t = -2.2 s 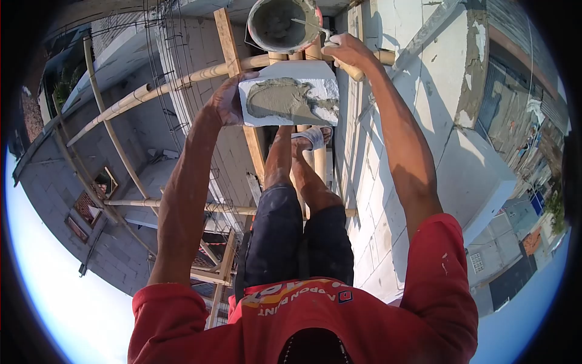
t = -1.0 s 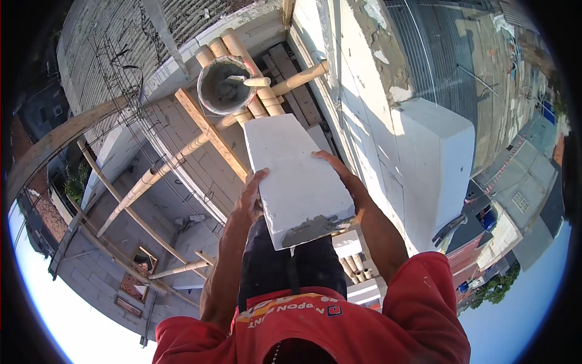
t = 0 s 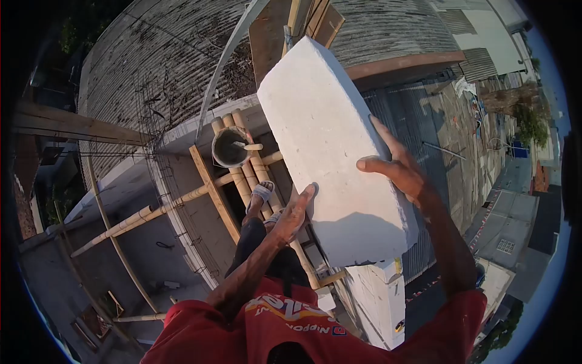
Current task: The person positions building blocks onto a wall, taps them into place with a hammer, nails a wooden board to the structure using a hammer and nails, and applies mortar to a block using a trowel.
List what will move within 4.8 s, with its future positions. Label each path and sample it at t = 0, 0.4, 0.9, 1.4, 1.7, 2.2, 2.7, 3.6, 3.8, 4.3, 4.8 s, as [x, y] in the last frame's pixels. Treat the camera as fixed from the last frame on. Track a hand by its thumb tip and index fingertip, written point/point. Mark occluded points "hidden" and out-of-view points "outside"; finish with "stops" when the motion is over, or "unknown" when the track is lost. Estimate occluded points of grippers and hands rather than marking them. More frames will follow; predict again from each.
white concrete block with mortared end: [336, 155] [360, 122] [316, 171] [284, 214] [273, 218] [255, 203] [245, 196] [246, 188] [247, 187] [246, 184] [252, 185]
left hand: [308, 191]/[314, 188] [310, 127]/[336, 135] [279, 166]/[293, 160] [250, 207]/[263, 205] [246, 202]/[258, 206] [245, 181]/[247, 191] [234, 177]/[238, 181] [239, 171]/[237, 180] [242, 171]/[240, 175] [243, 167]/[242, 170] [242, 169]/[246, 173]
right hand: [363, 167]/[375, 124] [381, 154]/[405, 101] [328, 166]/[339, 129] [286, 184]/[290, 184] [286, 187]/[282, 195] [275, 185]/[265, 190] [267, 181]/[259, 184] [266, 180]/[259, 185] [267, 178]/[259, 183] [270, 174]/[262, 182] [295, 209]/[294, 214]

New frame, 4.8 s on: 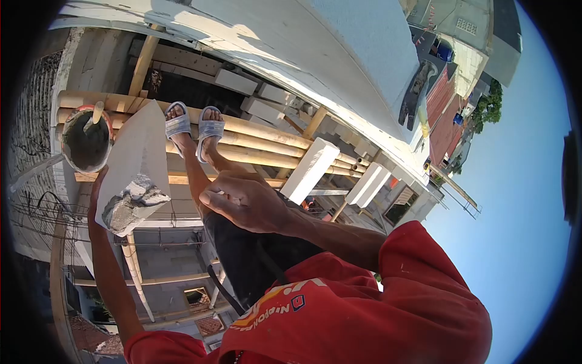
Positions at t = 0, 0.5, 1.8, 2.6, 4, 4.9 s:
white concrete block with mortared end: [135, 168] [142, 164] [140, 164] [138, 166] [151, 176] [146, 171]
claw hammer with yellow handle: [420, 109] [420, 109] [420, 109] [426, 112] [188, 114] [169, 119]
left hand: [105, 177]/[114, 166] [105, 121]/[98, 109] [106, 117]/[98, 109] [107, 115]/[98, 108] [143, 199]/[126, 181] [143, 202]/[124, 181]
right hand: [208, 202]/[215, 199] [436, 162]/[437, 157] [451, 150]/[450, 145] [427, 122]/[432, 111] [175, 114]/[182, 116] [158, 110]/[169, 118]

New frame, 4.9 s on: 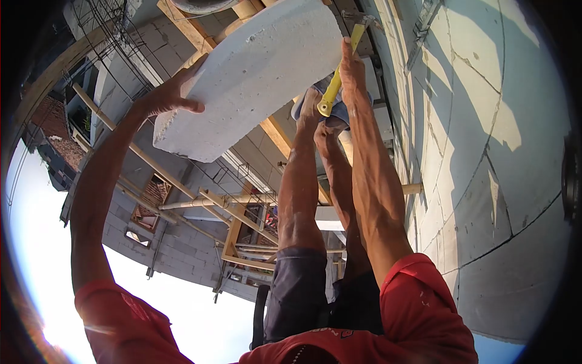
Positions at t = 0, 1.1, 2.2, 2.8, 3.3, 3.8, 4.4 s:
white concrete block with mortared end: [247, 77] [286, 46] [279, 45] stops
claw hammer with yellow handle: [346, 62] [373, 51] [387, 80] [418, 96] [415, 85] [413, 75] [411, 68]
left hand: [204, 113]/[207, 58] [244, 24]/[238, 20] [388, 83]/[377, 71] [394, 20]/[381, 10] unknown
right hand: [349, 38]/[337, 57] [367, 29]/[372, 42] [403, 58]/[389, 64] [420, 83]/[412, 97] unknown

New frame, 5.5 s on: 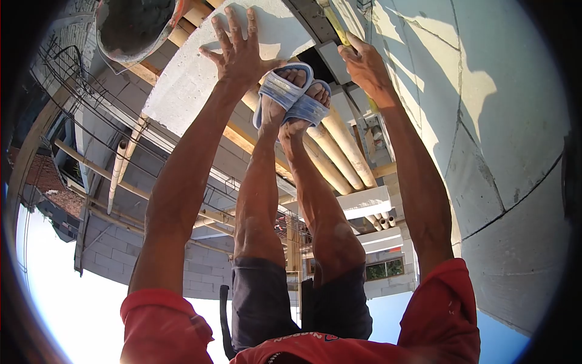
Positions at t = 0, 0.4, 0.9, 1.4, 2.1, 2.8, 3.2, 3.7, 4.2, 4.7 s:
white concrete block with mortared end: [218, 66] [218, 66] [218, 66] [218, 66] [218, 66] [218, 66] [227, 67] [229, 76] [222, 102] [323, 217]
claw hammer with yellow handle: [347, 45] [353, 43] [379, 249] [487, 343] [499, 317] stops
right hand: [343, 47]/[348, 37] [344, 46]/[347, 41] [377, 277]/[391, 256] [474, 345]/[474, 346] [440, 325]/[454, 318] [262, 10]/[310, 6] [252, 74]/[260, 80] [244, 79]/[249, 72] [265, 76]/[248, 75] [442, 284]/[375, 175]

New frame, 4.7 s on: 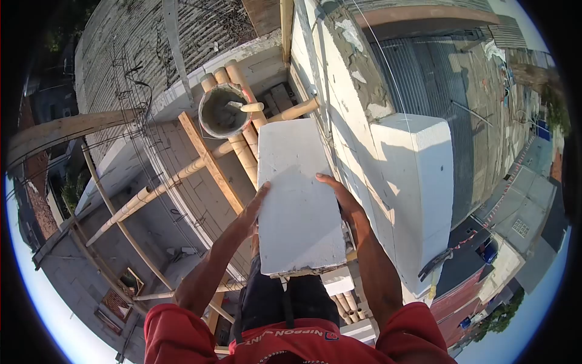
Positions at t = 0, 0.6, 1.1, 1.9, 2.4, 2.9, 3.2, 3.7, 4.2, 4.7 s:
white concrete block with mortared end: [298, 198] [308, 184] [356, 156] [411, 286] [429, 294] [478, 189] [466, 77] [451, 35] [429, 27] [426, 24]
left hand: [267, 184]/[275, 193] [260, 220]/[281, 202] [321, 247]/[323, 211] [362, 340]/[366, 301] [385, 339]/[390, 310] [452, 256]/[435, 224] [452, 114]/[421, 114] [361, 11]/[363, 40] [374, 9]/[391, 32] [371, 17]/[385, 34]
right hand: [319, 176]/[312, 180] [327, 209]/[360, 143] [401, 279]/[474, 150] outside/[460, 322] outside/[476, 344] unknown

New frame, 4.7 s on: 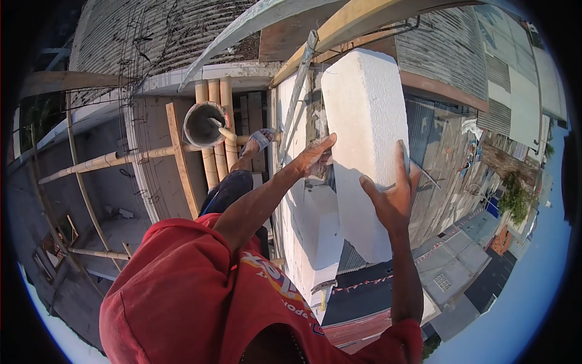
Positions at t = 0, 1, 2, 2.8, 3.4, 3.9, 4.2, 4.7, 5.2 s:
white concrete block with mortared end: [366, 153] [361, 149] [359, 155] [361, 135] [369, 159] [362, 132] [361, 129] [351, 129] [347, 130]
left hand: [332, 135]/[340, 140] [325, 130]/[335, 131] [325, 131]/[332, 131] [323, 135]/[331, 132] [314, 113]/[337, 119] [324, 120]/[330, 118] [313, 111]/[328, 115] [310, 115]/[324, 116] [314, 118]/[322, 119]
right hand: [368, 184]/[403, 146] [361, 156]/[396, 123] [360, 159]/[400, 128] [364, 188]/[401, 159] [362, 181]/[402, 157] [347, 182]/[388, 161] [346, 181]/[387, 160] [340, 169]/[376, 146] [337, 166]/[370, 143]

